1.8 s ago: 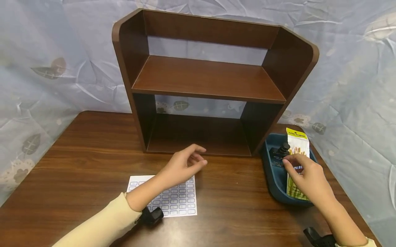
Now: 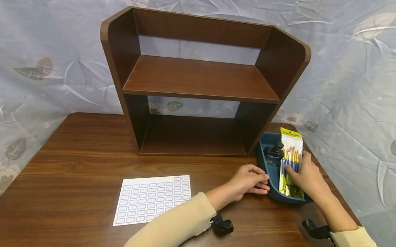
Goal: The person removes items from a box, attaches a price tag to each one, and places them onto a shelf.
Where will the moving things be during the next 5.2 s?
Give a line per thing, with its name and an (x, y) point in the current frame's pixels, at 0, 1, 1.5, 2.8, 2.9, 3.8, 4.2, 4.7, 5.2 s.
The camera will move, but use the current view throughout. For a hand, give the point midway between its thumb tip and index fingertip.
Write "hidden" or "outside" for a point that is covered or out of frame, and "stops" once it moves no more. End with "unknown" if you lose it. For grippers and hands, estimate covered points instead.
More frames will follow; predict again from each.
yellow pack of artist brushes: (291, 162) (292, 162) (292, 163) (311, 146) (312, 145) (288, 154) (265, 166) (240, 182) (228, 193)
left hand: (266, 176) (268, 177) (269, 177) (269, 178) (269, 178) (256, 173) (237, 165) (218, 162) (198, 163)
right hand: (293, 159) (296, 160) (295, 160) (313, 147) (315, 146) (291, 157) (269, 166) (242, 179) (229, 187)

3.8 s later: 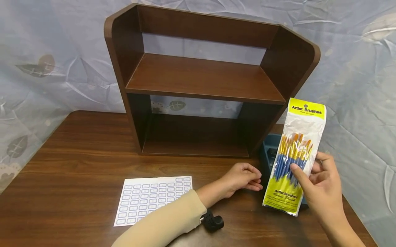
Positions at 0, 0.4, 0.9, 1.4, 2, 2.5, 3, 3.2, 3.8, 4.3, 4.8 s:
yellow pack of artist brushes: (295, 157) (270, 169) (242, 186) (235, 194) (229, 195) (222, 196) (220, 198) (221, 199) (222, 201) (227, 203) (227, 203)
white sheet of price labels: (155, 199) (155, 199) (155, 199) (155, 199) (155, 199) (155, 199) (155, 199) (156, 199) (157, 200) (159, 198) (165, 194)
left hand: (259, 175) (240, 167) (221, 163) (200, 164) (172, 170) (163, 180) (162, 182) (162, 181) (163, 182) (163, 178) (170, 172)
right hand: (297, 160) (274, 168) (245, 181) (232, 189) (228, 191) (225, 194) (223, 194) (223, 195) (227, 196) (232, 194) (232, 187)

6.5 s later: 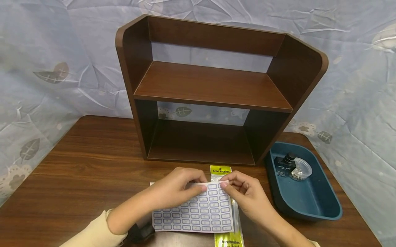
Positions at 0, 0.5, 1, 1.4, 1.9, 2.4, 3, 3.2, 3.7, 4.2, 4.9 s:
white sheet of price labels: (192, 207) (193, 207) (194, 207) (194, 208) (193, 208) (192, 209) (192, 209) (191, 209) (186, 210) stops
right hand: (220, 183) (223, 179) (220, 184) (217, 184) (216, 187) (215, 188) (217, 188) (216, 187) (214, 190) stops

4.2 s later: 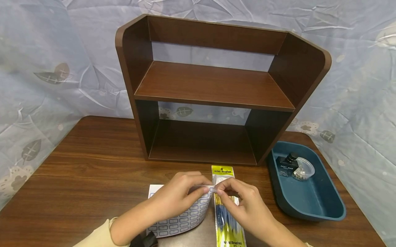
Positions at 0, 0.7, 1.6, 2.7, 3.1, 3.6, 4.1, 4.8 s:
white sheet of price labels: (186, 211) (186, 212) (164, 207) (155, 207) stops
small white price label: (213, 190) (214, 191) (224, 190) (227, 193) (228, 193) (230, 193) (227, 194) (225, 195)
left hand: (210, 189) (209, 187) (178, 177) (163, 177) (173, 176) (194, 185) (205, 191) (212, 199)
right hand: (216, 192) (216, 193) (227, 191) (231, 195) (232, 195) (234, 196) (229, 195) (227, 195)

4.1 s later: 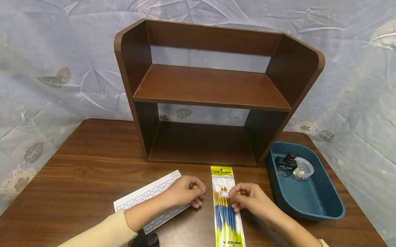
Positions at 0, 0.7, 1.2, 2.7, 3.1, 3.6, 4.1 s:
left hand: (204, 191) (211, 199) (213, 200) stops

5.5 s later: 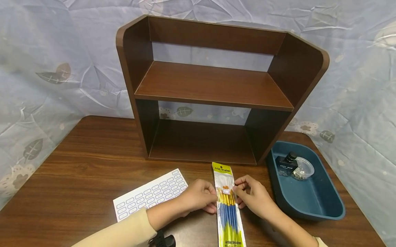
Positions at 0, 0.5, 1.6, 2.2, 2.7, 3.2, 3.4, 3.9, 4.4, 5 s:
yellow pack of artist brushes: (227, 207) (225, 203) (213, 190) (204, 165) (192, 146) (185, 138) (185, 137) stops
small white price label: (226, 191) (224, 183) (214, 170) (203, 147) (192, 130) (186, 123) (186, 123) (185, 123) hidden hidden
left hand: (217, 199) (214, 191) (204, 180) (195, 162) (184, 143) (179, 134) (178, 133) stops
right hand: (233, 186) (231, 187) (219, 188) (212, 163) (200, 144) (193, 136) stops

